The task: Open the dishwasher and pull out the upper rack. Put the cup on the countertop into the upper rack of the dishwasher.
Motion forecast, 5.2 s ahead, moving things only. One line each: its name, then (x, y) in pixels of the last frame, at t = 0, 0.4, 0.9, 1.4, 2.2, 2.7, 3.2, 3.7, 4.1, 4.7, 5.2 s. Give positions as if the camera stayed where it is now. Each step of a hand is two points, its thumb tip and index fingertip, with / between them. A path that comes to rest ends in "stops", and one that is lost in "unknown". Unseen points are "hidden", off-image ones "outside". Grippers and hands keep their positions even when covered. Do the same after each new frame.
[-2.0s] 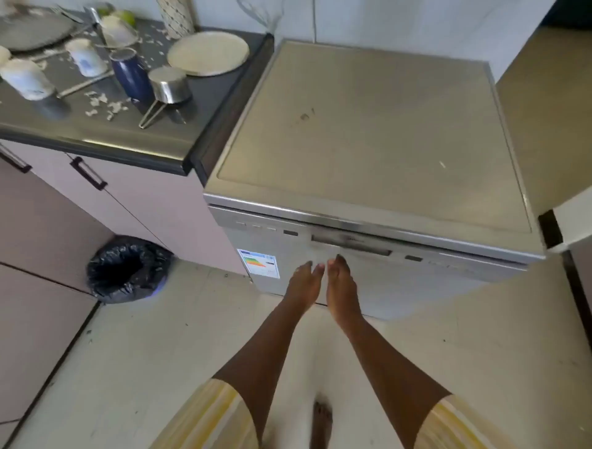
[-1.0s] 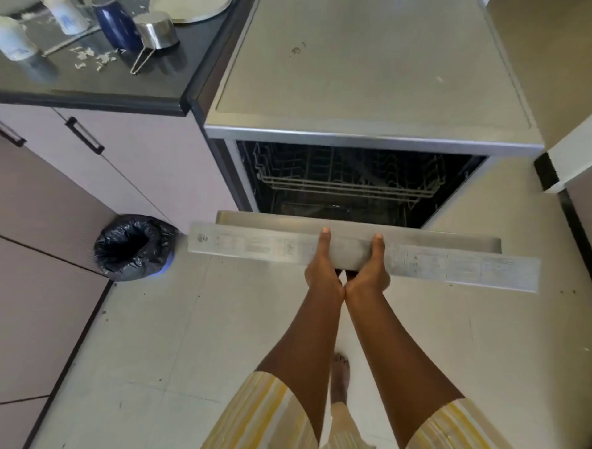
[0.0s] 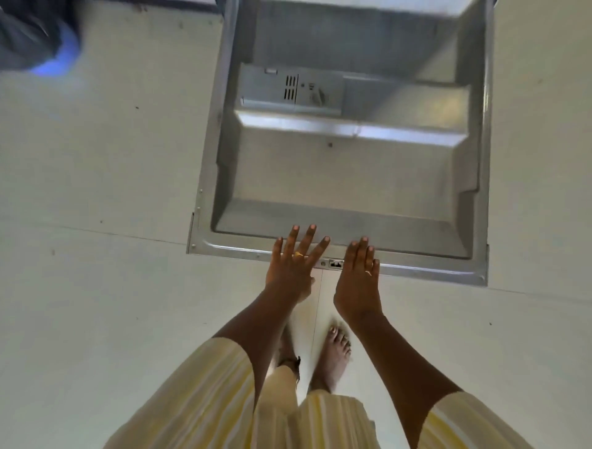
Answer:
left hand: (313, 277)/(326, 235) (308, 277)/(315, 239) (319, 223)/(313, 178) outside outside outside outside unknown
right hand: (347, 275)/(357, 239) (335, 281)/(350, 243) (348, 234)/(361, 194) outside outside outside outside outside unknown

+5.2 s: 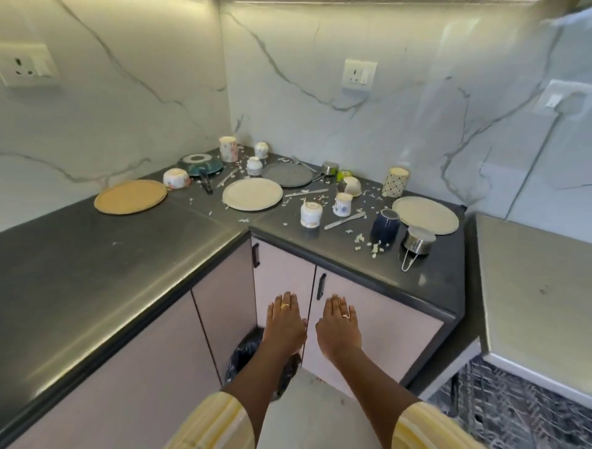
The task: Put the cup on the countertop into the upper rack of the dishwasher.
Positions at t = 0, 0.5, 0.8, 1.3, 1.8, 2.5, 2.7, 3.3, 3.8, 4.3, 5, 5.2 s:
cream mug with dark lattice pattern: (395, 182) (395, 182) (395, 182) (395, 182) (392, 181) (354, 156) (327, 152) (304, 156) (295, 155) (289, 149) (293, 171) (309, 203)
white mug with red flowers: (228, 149) (228, 149) (228, 149) (228, 149) (228, 149) (228, 149) (228, 149) (228, 149) (228, 142) (248, 139) (254, 174) (273, 206)
left hand: (304, 314)/(290, 289) (320, 229)/(309, 211) (322, 203)/(315, 188) (330, 185)/(325, 174) (324, 184)/(319, 173) (272, 161)/(267, 151) (245, 149)/(240, 139) (237, 147)/(220, 137) (234, 143)/(222, 127) (256, 144)/(236, 126) (264, 180)/(247, 154) (285, 213)/(270, 183)
right hand: (321, 315)/(332, 292) (340, 233)/(349, 217) (344, 203)/(354, 191) (370, 175)/(387, 171) (383, 172)/(410, 174) (343, 156)/(365, 148) (317, 152)/(338, 145) (295, 160)/(313, 146) (285, 160)/(304, 146) (279, 153)/(296, 138) (282, 178)/(304, 155) (295, 210)/(322, 185)

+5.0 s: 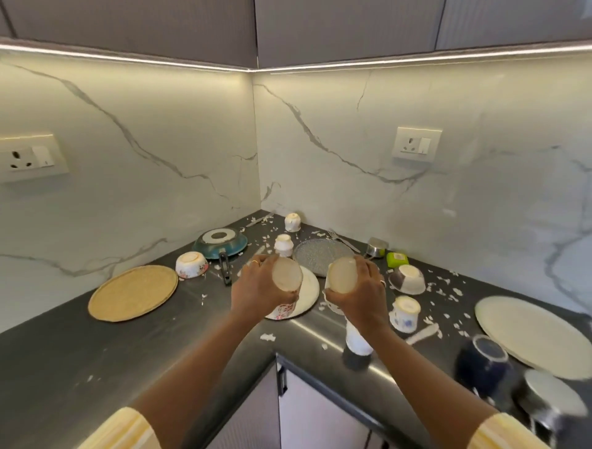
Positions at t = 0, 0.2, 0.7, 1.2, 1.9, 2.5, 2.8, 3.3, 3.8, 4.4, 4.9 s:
cream mug with dark lattice pattern: (341, 281) (369, 340) outside outside outside outside outside outside outside stops
white mug with red flowers: (285, 285) (313, 343) outside outside outside outside outside outside stops
left hand: (298, 294)/(276, 252) (330, 357)/(308, 301) outside outside outside outside outside outside outside (451, 446)/(448, 446) (402, 362)/(395, 343)
right hand: (324, 291)/(355, 255) (348, 355)/(389, 312) outside outside outside outside outside outside outside outside (463, 347)/(488, 326)

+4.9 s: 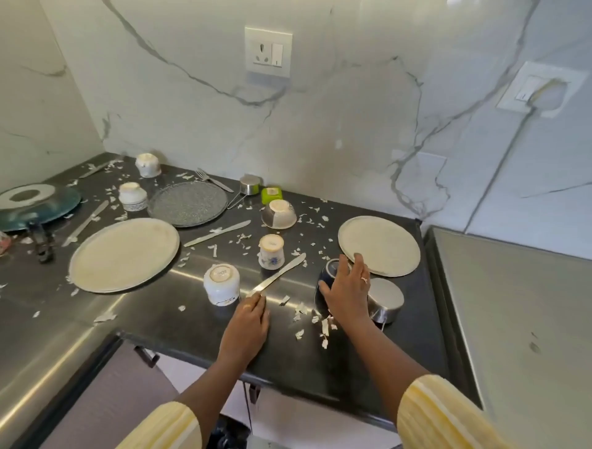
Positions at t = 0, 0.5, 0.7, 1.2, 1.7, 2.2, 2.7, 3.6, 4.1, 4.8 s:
dark blue mug: (331, 278) (327, 279) (324, 283) (369, 349) outside outside outside outside outside outside
left hand: (267, 307)/(262, 289) (269, 312)/(262, 292) (266, 309)/(262, 291) (275, 362)/(269, 343) outside outside outside outside outside outside
right hand: (321, 279)/(343, 254) (312, 281)/(334, 256) (309, 286)/(332, 259) (346, 360)/(374, 321) outside outside outside outside/(454, 446) outside outside

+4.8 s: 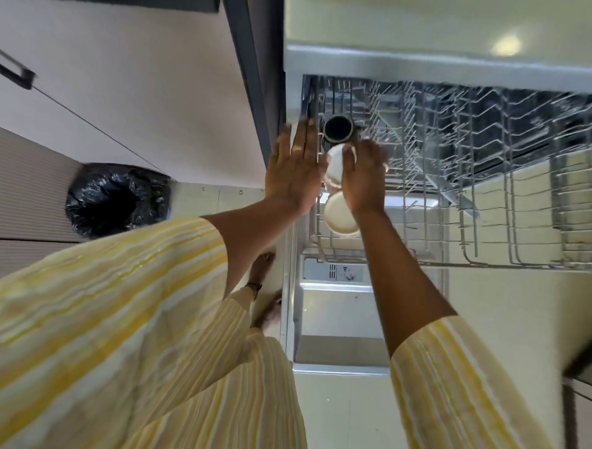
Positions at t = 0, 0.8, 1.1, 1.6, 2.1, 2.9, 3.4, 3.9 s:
left hand: (322, 156)/(311, 120) outside outside outside outside outside outside outside
right hand: (351, 146)/(355, 139) (52, 106)/(37, 62) outside outside outside outside outside outside

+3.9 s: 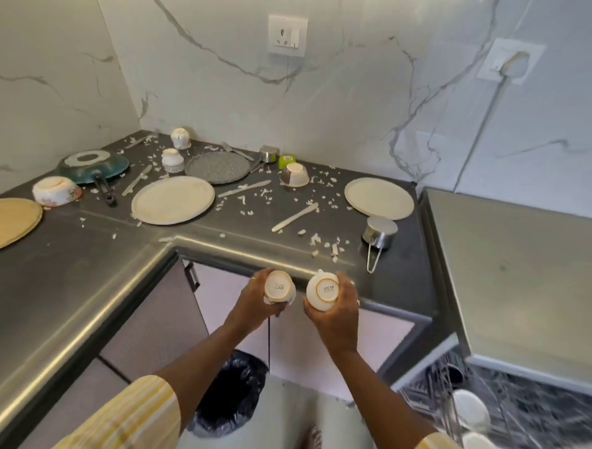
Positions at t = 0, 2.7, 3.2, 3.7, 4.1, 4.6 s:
white teacup with dark rim pattern: (323, 290) hidden (516, 437) (516, 436) (519, 446) (517, 444)
small white cup with blue flower: (279, 287) (508, 414) (507, 408) (506, 404) (511, 417) (514, 417)
left hand: (289, 305)/(275, 270) (490, 429)/(499, 405) (491, 422)/(495, 398) (492, 415)/(490, 385) (494, 422)/(502, 397) (497, 428)/(503, 405)

